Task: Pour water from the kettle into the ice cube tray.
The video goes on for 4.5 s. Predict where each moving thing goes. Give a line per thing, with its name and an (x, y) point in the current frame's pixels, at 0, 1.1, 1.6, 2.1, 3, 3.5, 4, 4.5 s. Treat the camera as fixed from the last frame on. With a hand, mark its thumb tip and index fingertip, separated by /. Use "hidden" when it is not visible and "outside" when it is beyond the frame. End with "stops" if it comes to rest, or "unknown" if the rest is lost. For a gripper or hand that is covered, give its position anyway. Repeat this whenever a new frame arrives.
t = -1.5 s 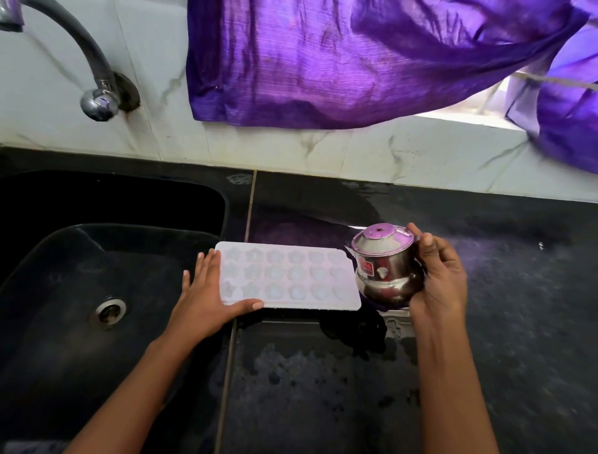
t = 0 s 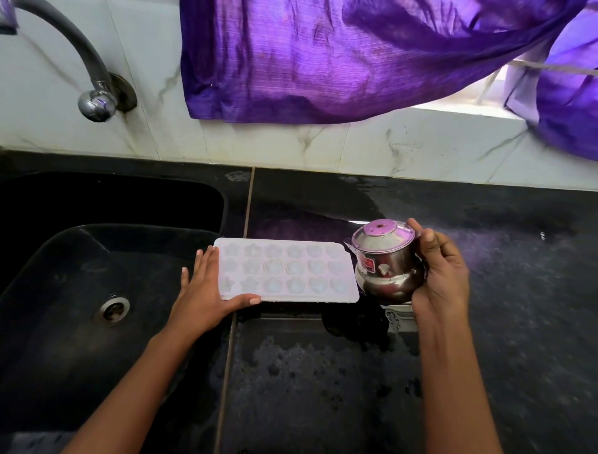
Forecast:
small steel kettle with lid: (386, 261) (370, 259) (363, 256) (347, 258) (344, 255) (343, 254) (324, 254) (320, 252)
right hand: (427, 230)/(421, 232) (401, 222)/(398, 228) (397, 224)/(395, 226) (377, 220)/(375, 229) (368, 217)/(370, 226) (376, 221)/(372, 226) (353, 218)/(351, 223) (340, 215)/(343, 219)

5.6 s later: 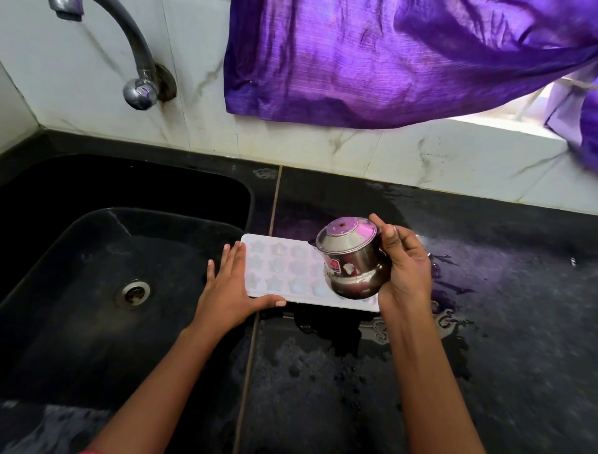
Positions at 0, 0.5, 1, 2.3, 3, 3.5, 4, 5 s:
small steel kettle with lid: (352, 257) (334, 255) (328, 253) (312, 249) (300, 243) (304, 242) (335, 243) (422, 298)
right hand: (385, 225)/(382, 228) (363, 219)/(363, 224) (348, 217)/(354, 219) (341, 212)/(340, 217) (317, 204)/(320, 209) (324, 201)/(330, 208) (374, 210)/(371, 213) (457, 269)/(458, 273)

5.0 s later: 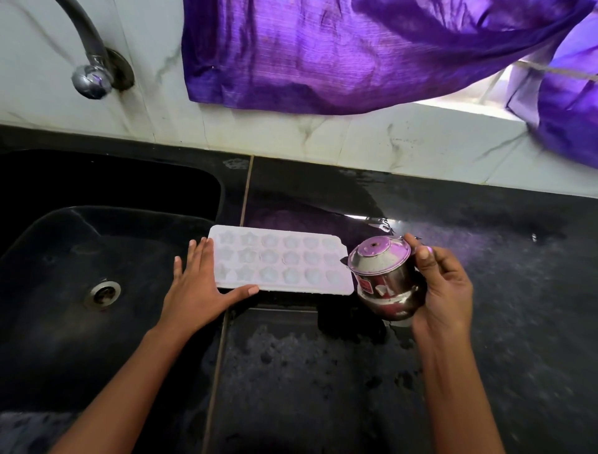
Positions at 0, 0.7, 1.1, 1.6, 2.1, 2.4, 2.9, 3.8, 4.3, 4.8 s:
small steel kettle with lid: (385, 277) (396, 277) (397, 278) (384, 276) (370, 274) (371, 271) (373, 268) (355, 264) (345, 266) (346, 263)
right hand: (417, 247)/(418, 250) (429, 245)/(432, 250) (430, 245)/(433, 249) (419, 245)/(417, 250) (404, 242)/(401, 244) (399, 237)/(400, 240) (399, 234)/(403, 236) (390, 234)/(389, 236) (373, 230)/(372, 231) (368, 227)/(370, 227)

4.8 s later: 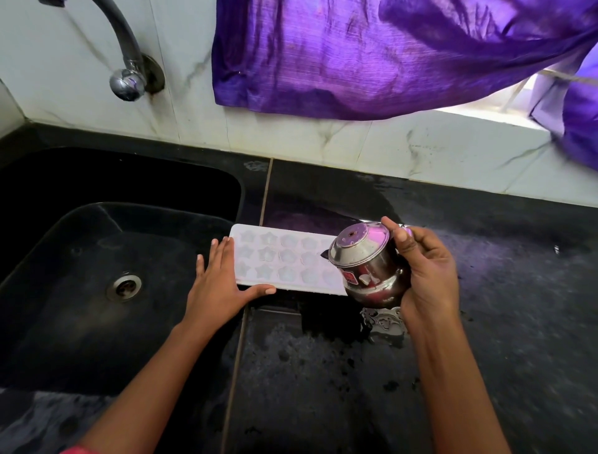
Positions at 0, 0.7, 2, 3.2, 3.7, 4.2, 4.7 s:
small steel kettle with lid: (368, 264) (372, 264) (343, 260) (347, 254) (345, 256) (324, 255) (317, 254)
right hand: (391, 229)/(393, 229) (398, 231)/(400, 231) (363, 226)/(366, 229) (367, 220)/(372, 222) (377, 219)/(374, 224) (346, 218)/(350, 222) (330, 217)/(337, 220)

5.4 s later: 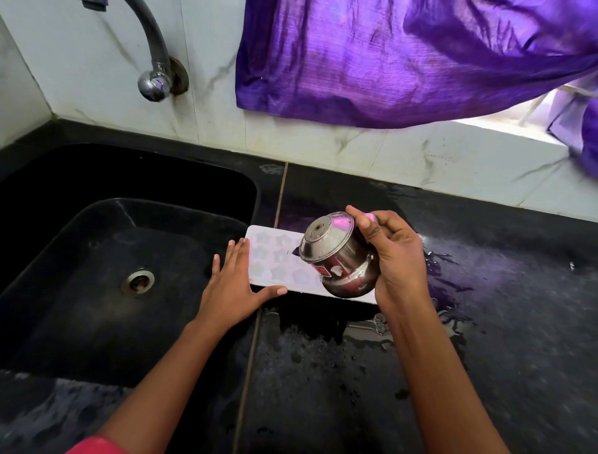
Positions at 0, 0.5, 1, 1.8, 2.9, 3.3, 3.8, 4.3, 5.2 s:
small steel kettle with lid: (338, 254) (335, 255) (313, 253) (310, 246) (312, 248) (313, 235) (313, 205) (317, 192) (317, 194)
left hand: (287, 285)/(245, 233) (286, 285)/(247, 232) (280, 281)/(244, 233) (280, 282)/(244, 234) (282, 284)/(246, 232) (301, 233)/(299, 208) (307, 200)/(305, 180) (310, 192)/(308, 172) (311, 198)/(293, 176)
right hand: (355, 218)/(361, 221) (369, 220)/(368, 223) (335, 216)/(338, 221) (321, 206)/(328, 212) (348, 217)/(342, 219) (354, 211)/(344, 210) (347, 189)/(340, 189) (341, 189)/(338, 183) (341, 193)/(348, 183)

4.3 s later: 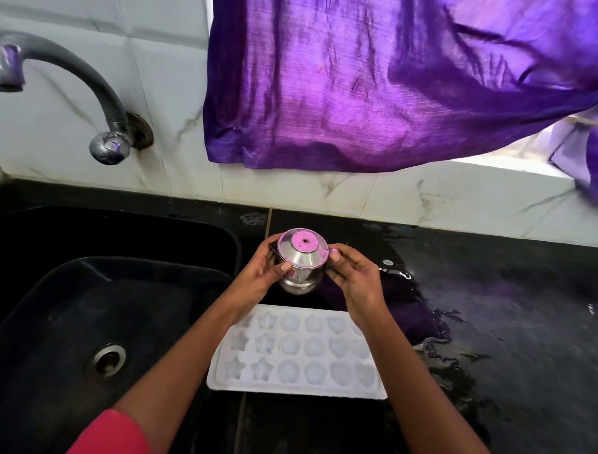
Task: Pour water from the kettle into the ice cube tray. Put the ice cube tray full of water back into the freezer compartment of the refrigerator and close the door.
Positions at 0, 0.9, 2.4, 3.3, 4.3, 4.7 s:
white ice cube tray: (299, 350) (299, 350) (292, 356) outside hidden hidden
left hand: (294, 266)/(291, 236) (295, 269)/(275, 237) (262, 430)/(219, 315) outside unknown
right hand: (330, 254)/(326, 247) (330, 257)/(338, 241) (316, 409)/(370, 319) outside/(224, 375) unknown

